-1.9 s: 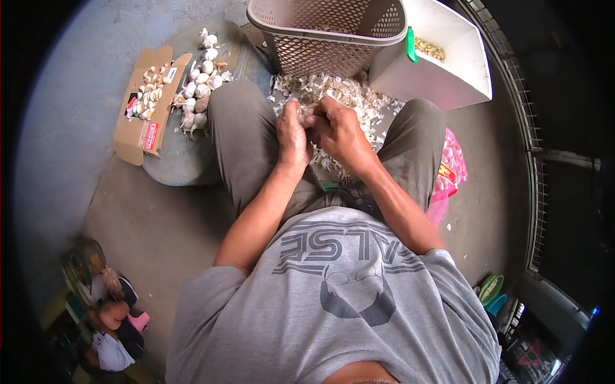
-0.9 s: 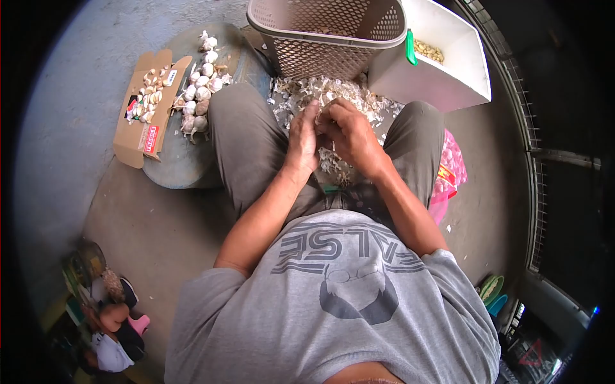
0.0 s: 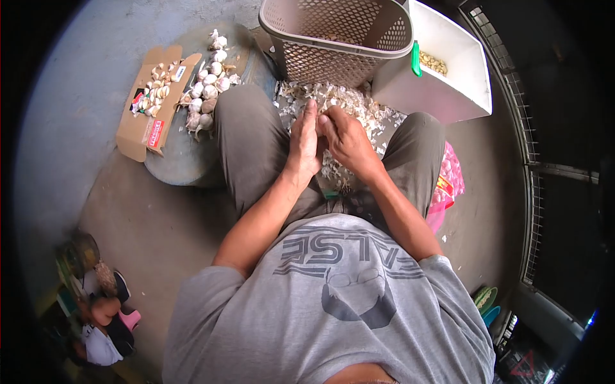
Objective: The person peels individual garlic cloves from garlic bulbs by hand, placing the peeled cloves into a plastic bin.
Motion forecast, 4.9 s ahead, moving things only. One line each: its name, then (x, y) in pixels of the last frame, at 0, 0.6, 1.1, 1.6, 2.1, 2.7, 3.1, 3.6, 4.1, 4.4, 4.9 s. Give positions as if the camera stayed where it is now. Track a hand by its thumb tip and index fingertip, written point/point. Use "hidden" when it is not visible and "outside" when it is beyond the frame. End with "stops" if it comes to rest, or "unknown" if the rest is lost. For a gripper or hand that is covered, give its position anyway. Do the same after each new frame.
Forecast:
white garlic bulb: (321, 123) (323, 123) (322, 125) (330, 135) (330, 134) (326, 121) (327, 120) (317, 128) (318, 130) (322, 118) (322, 121)
left hand: (307, 101)/(323, 116) (311, 103)/(320, 114) (314, 103)/(323, 112) (333, 114)/(340, 121) (333, 116)/(340, 123) (316, 105)/(330, 115) (318, 104)/(325, 113) (310, 105)/(319, 116) (310, 111)/(315, 116) (312, 106)/(327, 108) (313, 108)/(323, 110)
right hand: (321, 119)/(327, 120) (332, 115)/(322, 121) (346, 116)/(346, 111) (340, 123)/(342, 115) (343, 119)/(346, 121) (331, 119)/(336, 115) (335, 115)/(335, 115) (316, 128)/(320, 124) (322, 121)/(324, 126) (327, 111)/(330, 110) (329, 115)/(323, 115)

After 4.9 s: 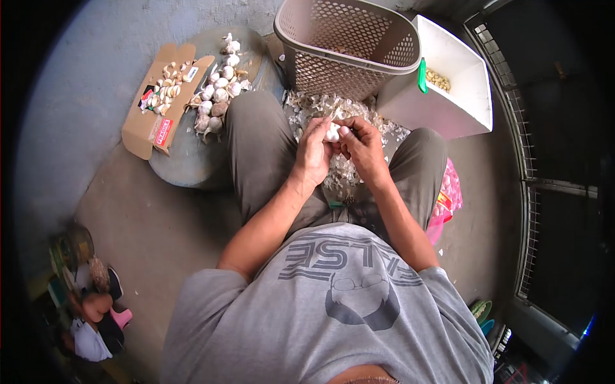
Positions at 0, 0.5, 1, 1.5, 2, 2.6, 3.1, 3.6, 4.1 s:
white garlic bulb: (332, 132) (331, 127) (328, 130) (332, 135) (318, 135) (333, 137) stops
left hand: (325, 119)/(334, 122) (317, 118)/(329, 121) (316, 111)/(330, 119) (321, 111)/(344, 125) (307, 114)/(317, 126) (325, 117)/(336, 132) (329, 118)/(337, 131) stops
right hand: (340, 127)/(334, 126) (327, 126)/(334, 129) (337, 129)/(333, 127) (346, 127)/(347, 120) (366, 124)/(366, 122) (348, 127)/(352, 127) (336, 142)/(344, 141) (350, 134)/(353, 118) (356, 139)/(358, 123)

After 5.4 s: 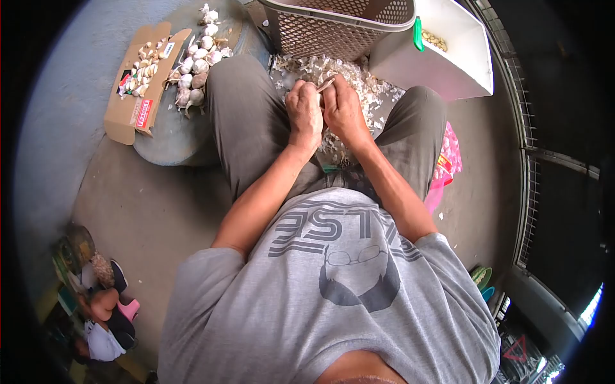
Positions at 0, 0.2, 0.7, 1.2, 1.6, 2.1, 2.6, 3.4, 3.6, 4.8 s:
left hand: (309, 85)/(318, 92) (306, 77)/(327, 82) (303, 76)/(320, 87) (308, 73)/(327, 82) (306, 69)/(325, 87) (301, 72)/(315, 89) (310, 78)/(319, 91) (310, 71)/(325, 89) (304, 71)/(319, 87) (296, 69)/(319, 90)
right hand: (326, 84)/(328, 92) (339, 79)/(319, 85) (349, 108)/(349, 110) (318, 95)/(319, 79) (325, 94)/(325, 82) (314, 82)/(324, 88) (325, 78)/(329, 86) (339, 89)/(337, 81) (344, 90)/(339, 88) (311, 85)/(318, 89)

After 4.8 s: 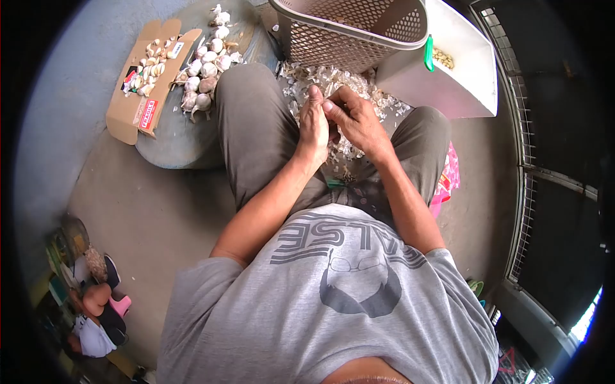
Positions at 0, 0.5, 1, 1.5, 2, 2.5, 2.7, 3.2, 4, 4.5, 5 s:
white garlic bulb: (325, 107) (324, 103) (316, 113) (330, 110) (330, 113) (330, 110) (326, 105) (318, 108) (342, 115) (345, 110) (351, 116)
small garlic clove: hidden hidden hidden hidden (345, 112) outside hidden hidden hidden hidden hidden
left hand: (310, 86)/(331, 109) (311, 94)/(329, 101) (306, 103)/(314, 116) (318, 95)/(333, 106) (315, 93)/(331, 105) (318, 93)/(332, 104) (314, 87)/(331, 101) (302, 92)/(315, 102) (342, 96)/(348, 110) (346, 104)/(345, 114) (349, 110)/(347, 116)
right hand: (324, 104)/(330, 107) (327, 100)/(333, 105) (321, 107)/(323, 110) (336, 102)/(332, 102) (347, 107)/(340, 109) (394, 44)/(394, 31) (330, 103)/(330, 96) (316, 108)/(327, 108) (352, 108)/(349, 95) (356, 114)/(352, 112) (353, 117)/(350, 106)

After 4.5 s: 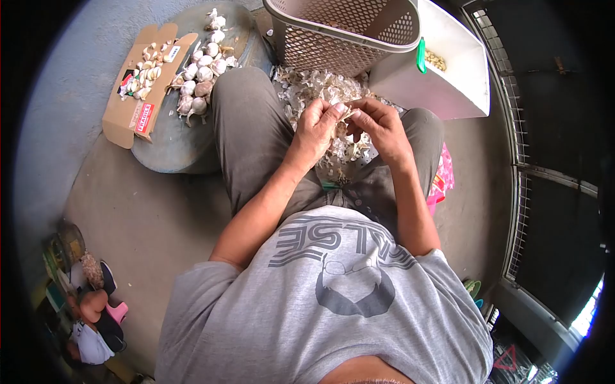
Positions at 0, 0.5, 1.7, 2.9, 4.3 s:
white garlic bulb: (339, 112) (345, 117) (343, 122) (334, 129) (342, 119)
left hand: (340, 106)/(339, 116) (343, 112)/(342, 118) (346, 116)/(342, 124) (337, 115)/(341, 124) (338, 102)/(348, 108)
right hand: (350, 116)/(346, 113) (347, 118)/(344, 108) (349, 119)/(347, 119) (397, 23)/(402, 17) (350, 127)/(351, 114)

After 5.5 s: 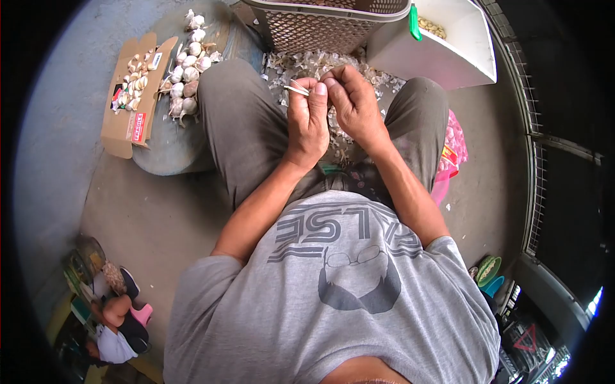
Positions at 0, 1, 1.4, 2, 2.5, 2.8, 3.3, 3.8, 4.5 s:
white garlic bulb: (315, 92) (314, 90) (321, 99) (317, 98) (320, 89) (317, 92) (332, 87) (328, 94) (329, 94)
left hand: (320, 87)/(323, 85) (296, 74)/(320, 84) (311, 80)/(335, 98) (306, 84)/(327, 91) (310, 81)/(329, 89) (308, 82)/(317, 91) (321, 82)/(327, 92) (322, 87)/(329, 101) (319, 78)/(332, 98)
right hand: (327, 81)/(328, 82) (381, 86)/(381, 67) (327, 100)/(327, 88) (373, 43)/(363, 39) (321, 91)/(323, 79) (320, 90)/(321, 90) (338, 84)/(340, 85) (327, 103)/(338, 98) (335, 93)/(335, 88)

